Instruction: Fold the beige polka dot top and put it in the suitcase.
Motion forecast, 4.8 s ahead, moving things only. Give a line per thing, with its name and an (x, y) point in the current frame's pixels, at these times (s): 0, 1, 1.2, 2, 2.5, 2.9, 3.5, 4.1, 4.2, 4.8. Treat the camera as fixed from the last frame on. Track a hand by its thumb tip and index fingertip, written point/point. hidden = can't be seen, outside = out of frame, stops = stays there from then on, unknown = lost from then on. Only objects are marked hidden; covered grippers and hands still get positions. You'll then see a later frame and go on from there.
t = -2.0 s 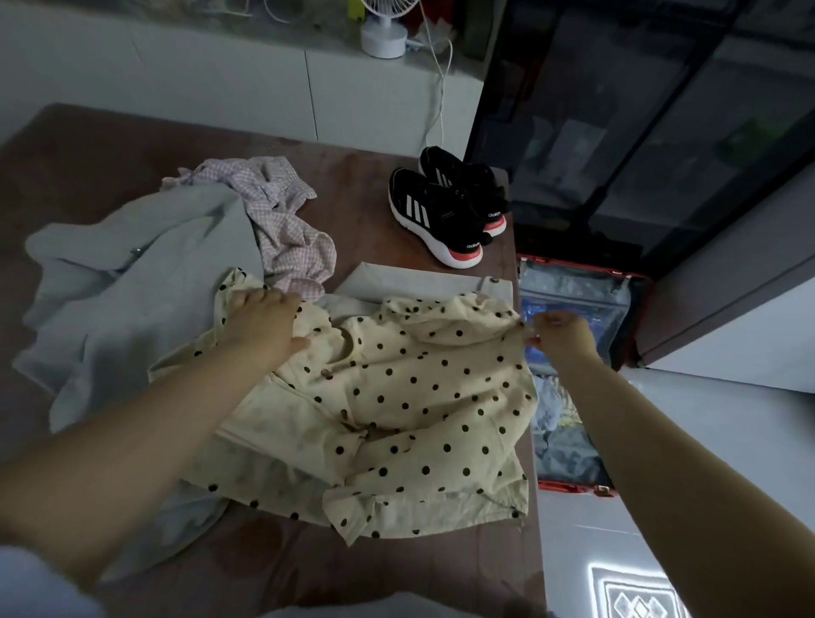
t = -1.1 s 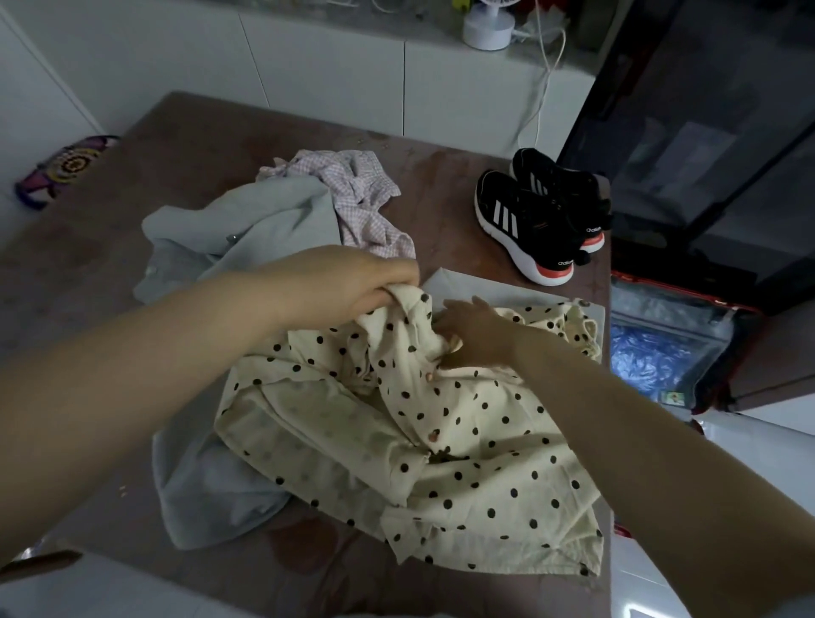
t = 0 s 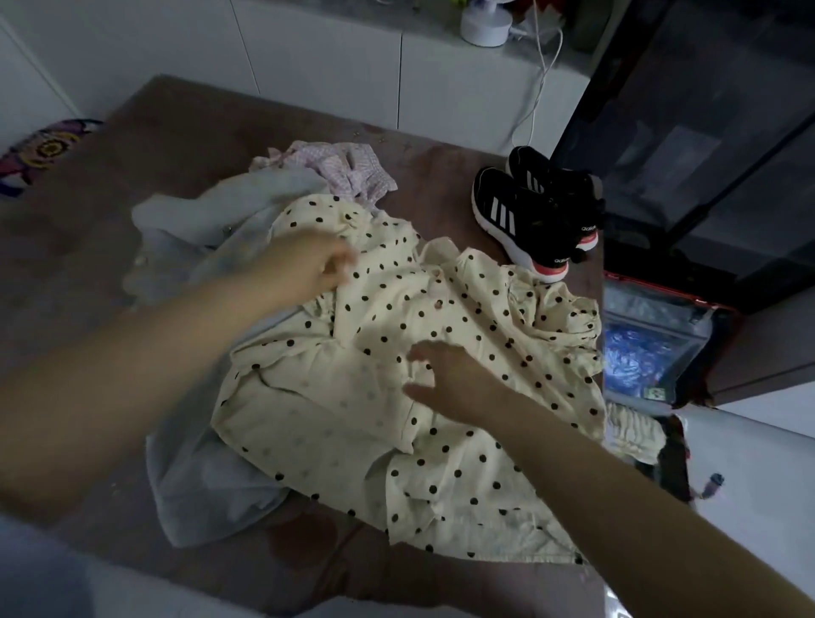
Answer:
beige polka dot top: (414, 376) (421, 384) (418, 384) (423, 395) (417, 398) (414, 393) (415, 383) (417, 403) (409, 395) (405, 399)
left hand: (351, 281)/(356, 249) (240, 455)/(290, 433) (221, 462)/(296, 440) (261, 358)/(257, 380) (243, 372)/(232, 388) (294, 260)/(289, 279) (368, 230)/(381, 218) (344, 275)/(337, 256) (321, 253)/(322, 237) (359, 291)/(372, 249)
right hand: (407, 388)/(408, 354) (495, 527)/(497, 509) (458, 533)/(447, 496) (595, 512)/(591, 496) (565, 490)/(578, 494) (572, 330)/(596, 335) (576, 348)/(596, 354) (612, 345)/(606, 346) (594, 352)/(597, 355) (557, 366)/(575, 383)

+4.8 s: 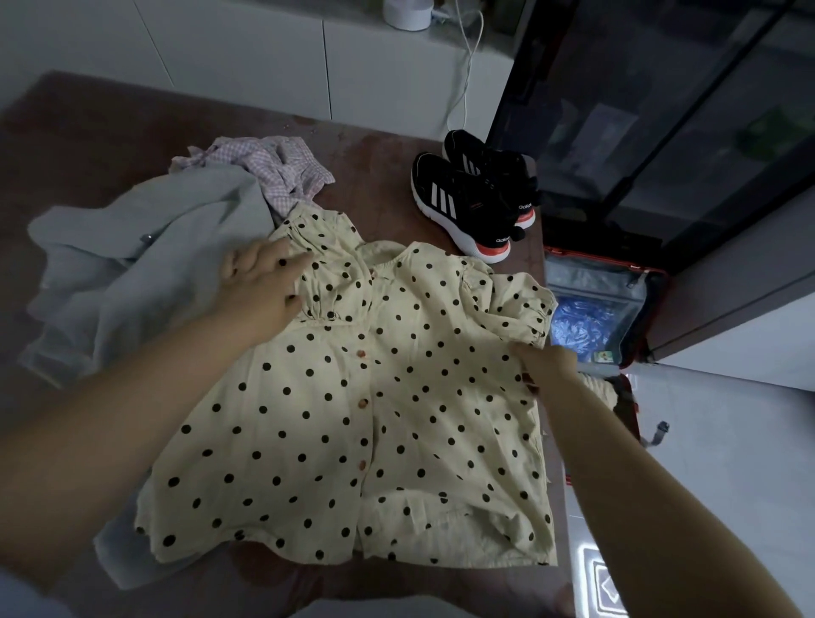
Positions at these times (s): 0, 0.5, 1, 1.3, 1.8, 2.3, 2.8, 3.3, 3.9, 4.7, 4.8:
beige polka dot top: (363, 395) (360, 396) (360, 401) (371, 371) (379, 347) (377, 418) (382, 420) (383, 423) (377, 431) (364, 430) (363, 425)
left hand: (301, 291)/(311, 246) (310, 293)/(321, 285) (312, 224)/(279, 245) (312, 183)/(309, 179) (284, 227)/(291, 200) (254, 480)/(279, 446) (282, 409)/(279, 391) (268, 436)/(280, 428) (254, 487)/(272, 465) (275, 328)/(260, 318) (269, 318)/(257, 312)
right hand: (508, 343)/(526, 357) (438, 395)/(417, 350) (435, 281)/(442, 276) (521, 215)/(519, 215) (571, 300)/(551, 276) (530, 446)/(523, 440) (448, 513)/(442, 511) (420, 532)/(411, 521) (550, 449)/(528, 443) (509, 382)/(529, 378) (519, 382)/(542, 382)

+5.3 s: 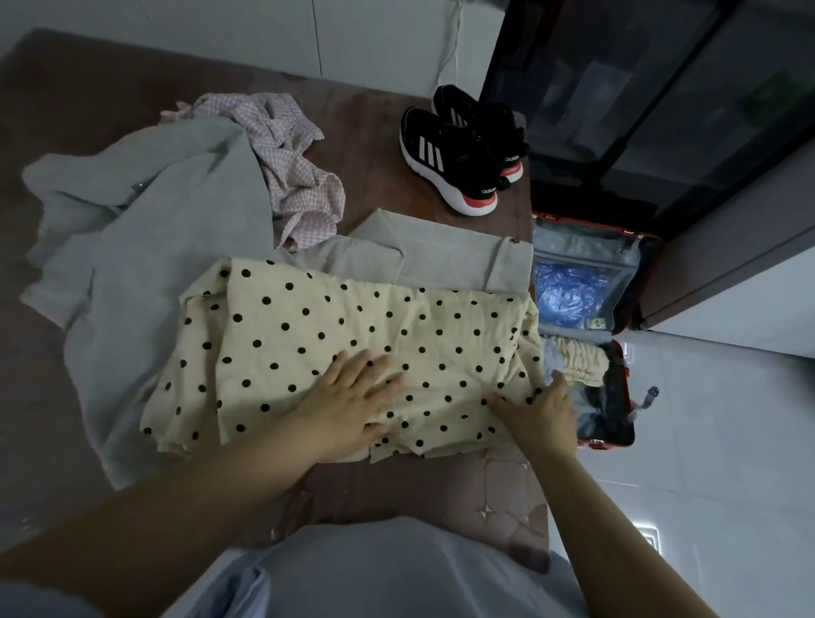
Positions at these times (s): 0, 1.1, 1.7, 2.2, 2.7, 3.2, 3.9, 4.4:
beige polka dot top: (350, 357) (274, 355) (325, 385) (415, 396) (424, 381) (431, 387) (427, 412) (419, 412)
left hand: (394, 421)/(405, 367) (214, 302)/(176, 266) (293, 305)/(293, 294) (388, 334)/(376, 320) (360, 345)/(363, 306) (379, 369)/(366, 335) (335, 381)/(359, 394) (407, 414)/(400, 379)
right hand: (488, 397)/(545, 379) (273, 462)/(263, 418) (393, 380)/(394, 354) (483, 360)/(484, 356) (496, 343)/(498, 327) (492, 343)/(494, 332) (531, 419)/(499, 416) (425, 462)/(425, 418)

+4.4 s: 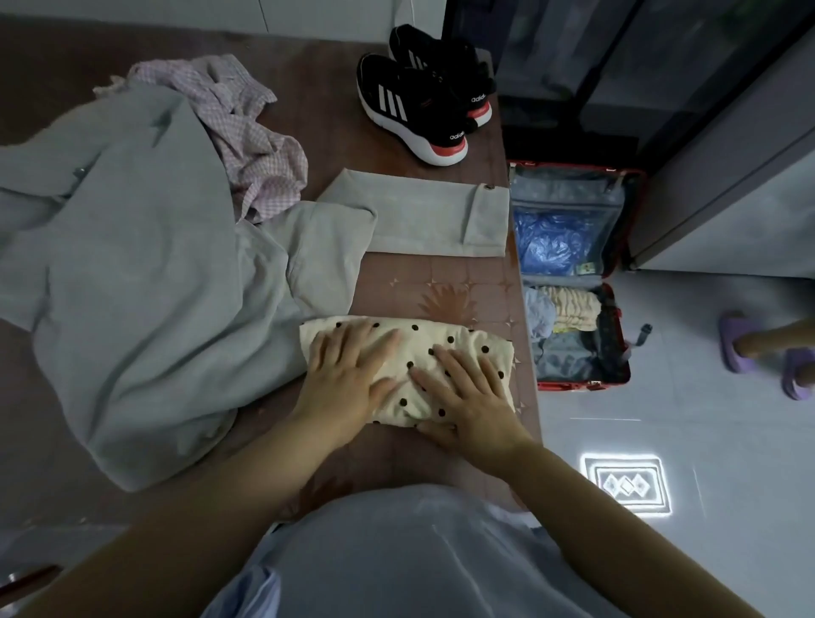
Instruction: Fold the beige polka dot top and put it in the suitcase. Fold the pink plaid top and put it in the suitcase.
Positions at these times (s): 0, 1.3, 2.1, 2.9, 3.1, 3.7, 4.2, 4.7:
beige polka dot top: (407, 370) (622, 315) (573, 306) stops
left hand: (394, 373)/(385, 340) (602, 289)/(569, 276) (563, 294)/(562, 277) (626, 273)/(607, 252) (658, 268)/(605, 257) (485, 435)/(416, 376) (323, 315)/(272, 275) (254, 205)/(253, 173)
right hand: (418, 417)/(415, 376) (683, 312)/(667, 314) (599, 302)/(604, 291) (653, 278)/(643, 255) (657, 266)/(642, 232) (510, 368)/(495, 322) (405, 278)/(391, 245) (338, 241)/(335, 208)

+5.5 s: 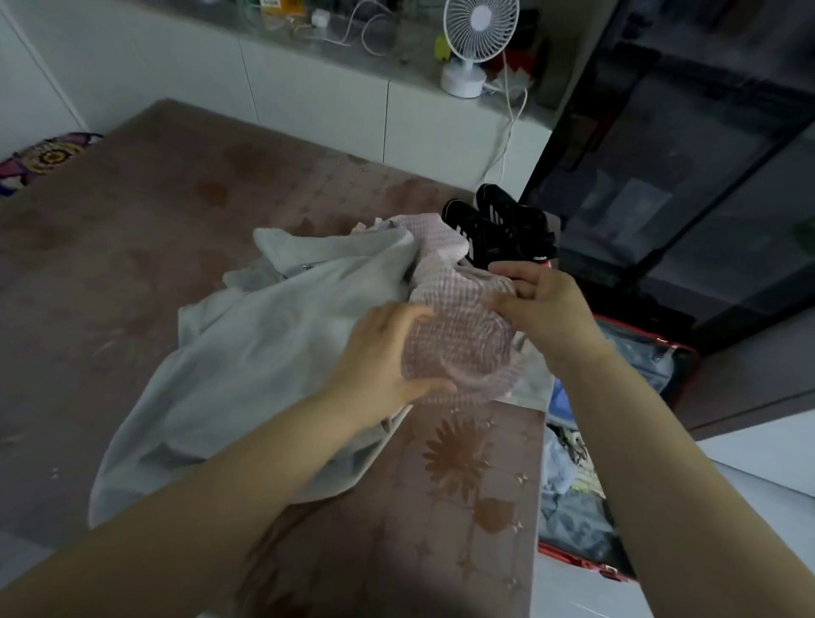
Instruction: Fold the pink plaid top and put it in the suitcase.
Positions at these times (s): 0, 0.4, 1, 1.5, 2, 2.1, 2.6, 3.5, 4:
pink plaid top: (456, 319) (485, 303) (436, 342) (421, 328) (413, 364) (410, 368) (369, 370) (358, 406) (380, 402)
grey long-sleeved garment: (274, 357) (286, 368) (250, 383) (230, 388) stops
left hand: (458, 380)/(435, 319) (408, 290)/(404, 247) (190, 309)/(171, 310) (298, 218)/(273, 175) (396, 328)/(390, 313) (378, 318)/(371, 307) (219, 415)/(232, 394) (224, 415)/(235, 412) (290, 377)/(310, 343)
right hand: (489, 303)/(489, 271) (581, 257)/(587, 210) (503, 349)/(534, 326) (442, 282)/(424, 272) (431, 502)/(413, 479) (452, 451)/(449, 440) (419, 438)/(416, 363) (410, 333)/(370, 276) (422, 362)/(427, 362)

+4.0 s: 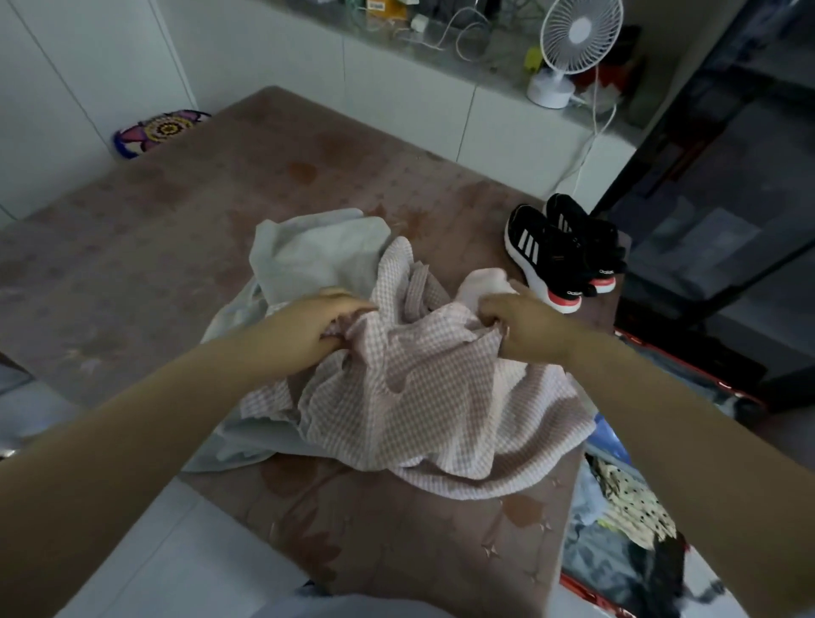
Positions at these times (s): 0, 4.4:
pink plaid top: (427, 382) (396, 394)
left hand: (359, 335)/(379, 309) (209, 342)/(210, 331)
right hand: (478, 345)/(484, 345) (470, 610)/(462, 535)

